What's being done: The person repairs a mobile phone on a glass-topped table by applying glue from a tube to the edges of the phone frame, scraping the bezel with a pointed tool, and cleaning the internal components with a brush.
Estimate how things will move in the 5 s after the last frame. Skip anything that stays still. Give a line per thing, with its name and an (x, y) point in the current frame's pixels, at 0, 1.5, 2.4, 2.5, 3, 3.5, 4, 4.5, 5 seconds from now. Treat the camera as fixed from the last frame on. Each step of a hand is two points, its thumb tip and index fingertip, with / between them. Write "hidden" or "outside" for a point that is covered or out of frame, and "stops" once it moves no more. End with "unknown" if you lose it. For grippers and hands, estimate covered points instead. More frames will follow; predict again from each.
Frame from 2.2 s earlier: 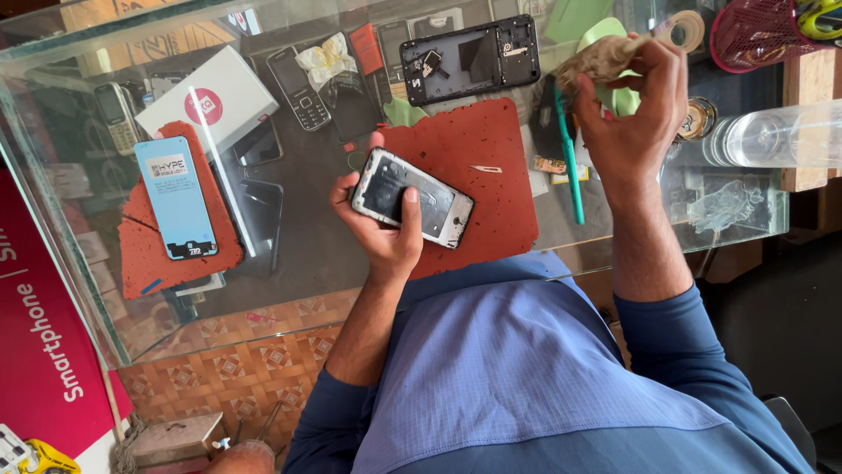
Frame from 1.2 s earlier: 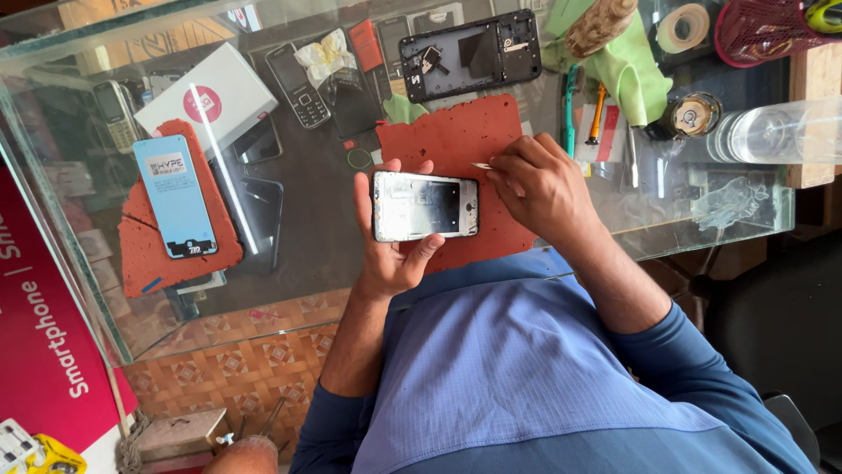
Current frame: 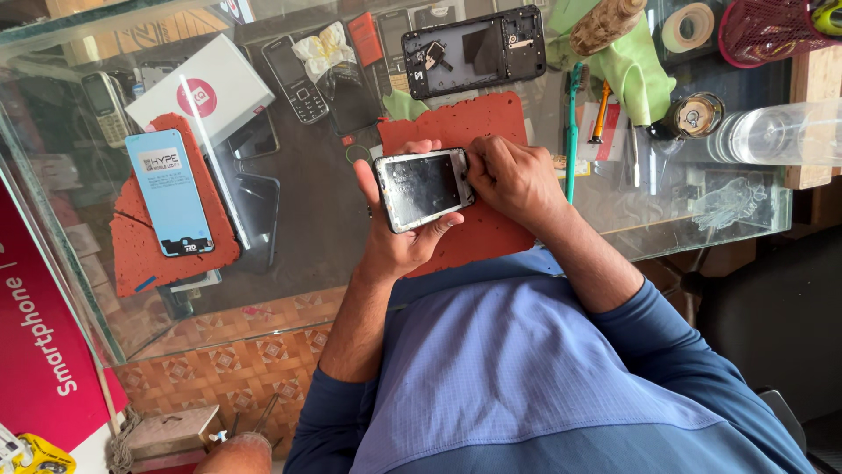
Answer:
left hand: (458, 217)/(356, 157) (465, 223)/(389, 175) (461, 221)/(379, 177) (461, 220)/(377, 176) (460, 221)/(378, 175) (465, 222)/(382, 182) (466, 219)/(385, 178) (465, 218)/(381, 172) (457, 216)/(360, 158)
right hand: (474, 157)/(479, 153) (479, 191)/(485, 185) (484, 194)/(490, 189) (486, 193)/(492, 190) (482, 178)/(486, 174) (484, 180)/(488, 176) (482, 181)/(488, 175) (477, 163)/(480, 157) (473, 151)/(478, 147)

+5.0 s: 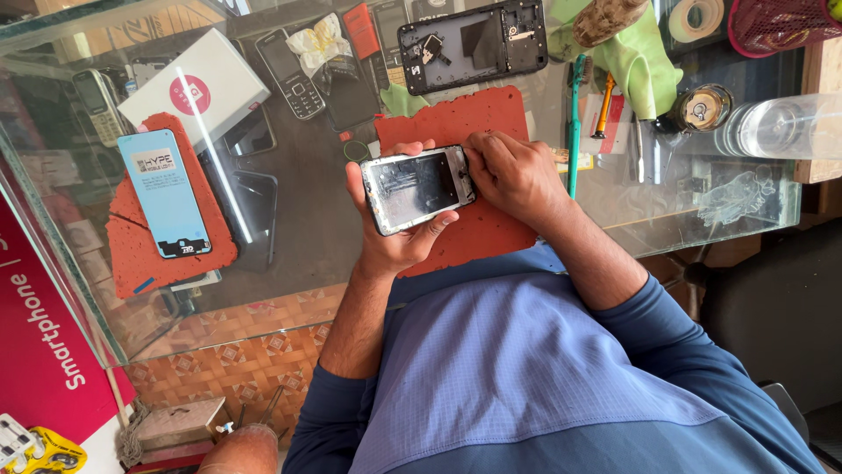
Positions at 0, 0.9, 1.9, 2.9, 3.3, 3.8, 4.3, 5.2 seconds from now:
silver and black phone frame: (418, 190) (424, 196) (434, 192) (436, 192) (435, 190) (437, 192) (439, 193) (421, 176)
left hand: (454, 217)/(353, 159) (460, 222)/(369, 176) (473, 218)/(399, 175) (476, 215)/(411, 171) (477, 216)/(411, 171) (477, 216)/(409, 174) (477, 216)/(413, 175) (443, 197)/(358, 127)
right hand: (471, 149)/(475, 145) (469, 150)/(472, 147) (472, 155)/(476, 151) (475, 166)/(475, 152) (473, 162)/(475, 149) (478, 164)/(480, 157) (483, 183)/(479, 170) (485, 136)/(485, 130)

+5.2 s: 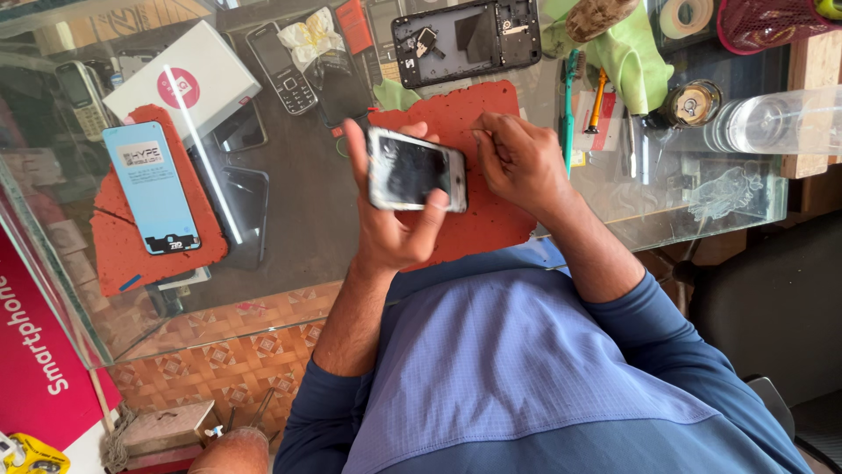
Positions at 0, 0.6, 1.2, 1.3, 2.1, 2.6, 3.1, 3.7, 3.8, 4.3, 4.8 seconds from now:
silver and black phone frame: (416, 172) (418, 185) (415, 185) (418, 187) (433, 189) stops
left hand: (437, 194)/(351, 123) (417, 163)/(399, 126) (415, 165)/(390, 121) (417, 147)/(396, 122) (413, 142)/(404, 133) stops
right hand: (478, 133)/(479, 127) (442, 123)/(442, 115) (433, 120)/(436, 113) (433, 125)/(438, 118) stops

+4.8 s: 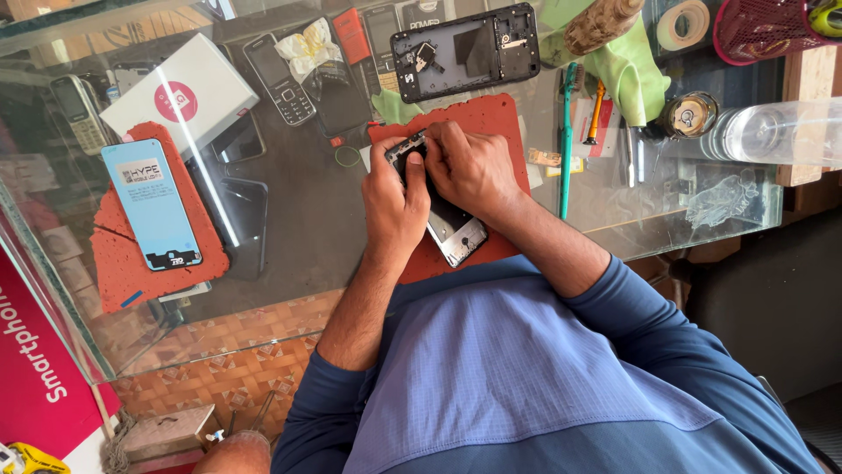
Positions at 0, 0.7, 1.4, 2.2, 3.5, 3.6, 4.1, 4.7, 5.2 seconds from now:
green toothbrush: (567, 141) (567, 141) (567, 141) (567, 141) (434, 140) (434, 140) (418, 142) (470, 202) (478, 234)
right hand: (430, 142)/(436, 135) (429, 142)/(435, 135) (444, 142)/(450, 139) (502, 233)/(504, 228) (462, 186)/(440, 136) (466, 186)/(444, 135) (462, 191)/(433, 142) (512, 249)/(481, 191) (523, 278)/(490, 229)

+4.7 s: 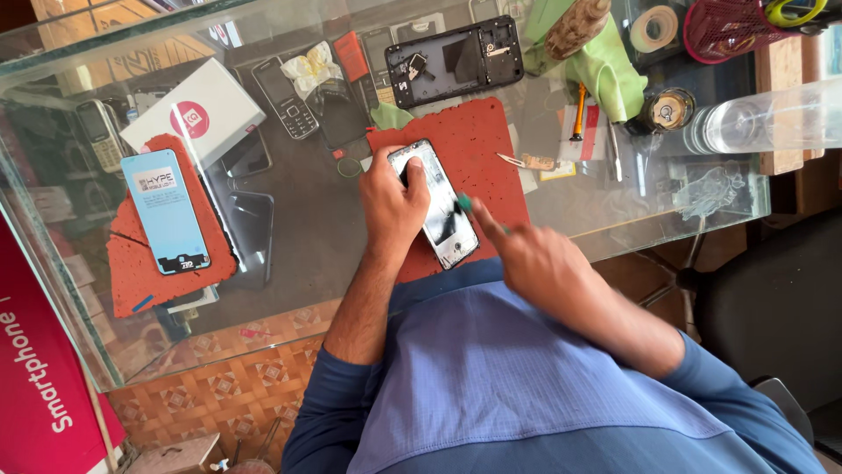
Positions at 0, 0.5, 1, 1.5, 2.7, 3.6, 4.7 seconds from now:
silver and black phone frame: (433, 204) (431, 204) (433, 204) (435, 203) (433, 202) (429, 201) (413, 183)
green toothbrush: (468, 205) (479, 237) (450, 174) (441, 148) (454, 156) (457, 196) (471, 172)
left hand: (416, 160)/(408, 153) (415, 160)/(409, 153) (416, 158)/(408, 148) (419, 158)/(410, 148) (416, 156)/(410, 150) (413, 154)/(407, 147) (403, 173)/(370, 170)
right hand: (512, 250)/(479, 196) (524, 279)/(490, 232) (490, 220)/(459, 166) (473, 195)/(453, 138) (471, 194)/(448, 137) (494, 242)/(467, 186) (504, 217)/(479, 168)

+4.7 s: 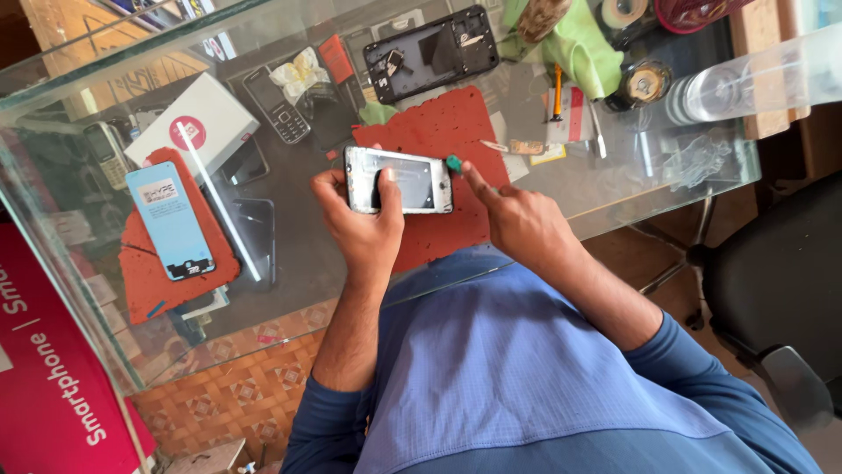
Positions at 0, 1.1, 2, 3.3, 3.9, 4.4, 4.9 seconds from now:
silver and black phone frame: (399, 182) (405, 212) (407, 215) (419, 252) (431, 252) (415, 251) (415, 259)
green toothbrush: (458, 166) (464, 206) (470, 211) (545, 143) stops
left hand: (388, 173)/(355, 173) (396, 211)/(371, 196) (394, 212)/(369, 194) (408, 258)/(371, 242) (426, 254)/(398, 238) (408, 250)/(379, 233) (403, 256)/(373, 232)
right hand: (497, 208)/(466, 161) (501, 258)/(475, 201) (504, 258)/(478, 206) (478, 190)/(481, 184) (481, 188)/(495, 188) (496, 171)/(507, 177) (467, 196)/(473, 189)

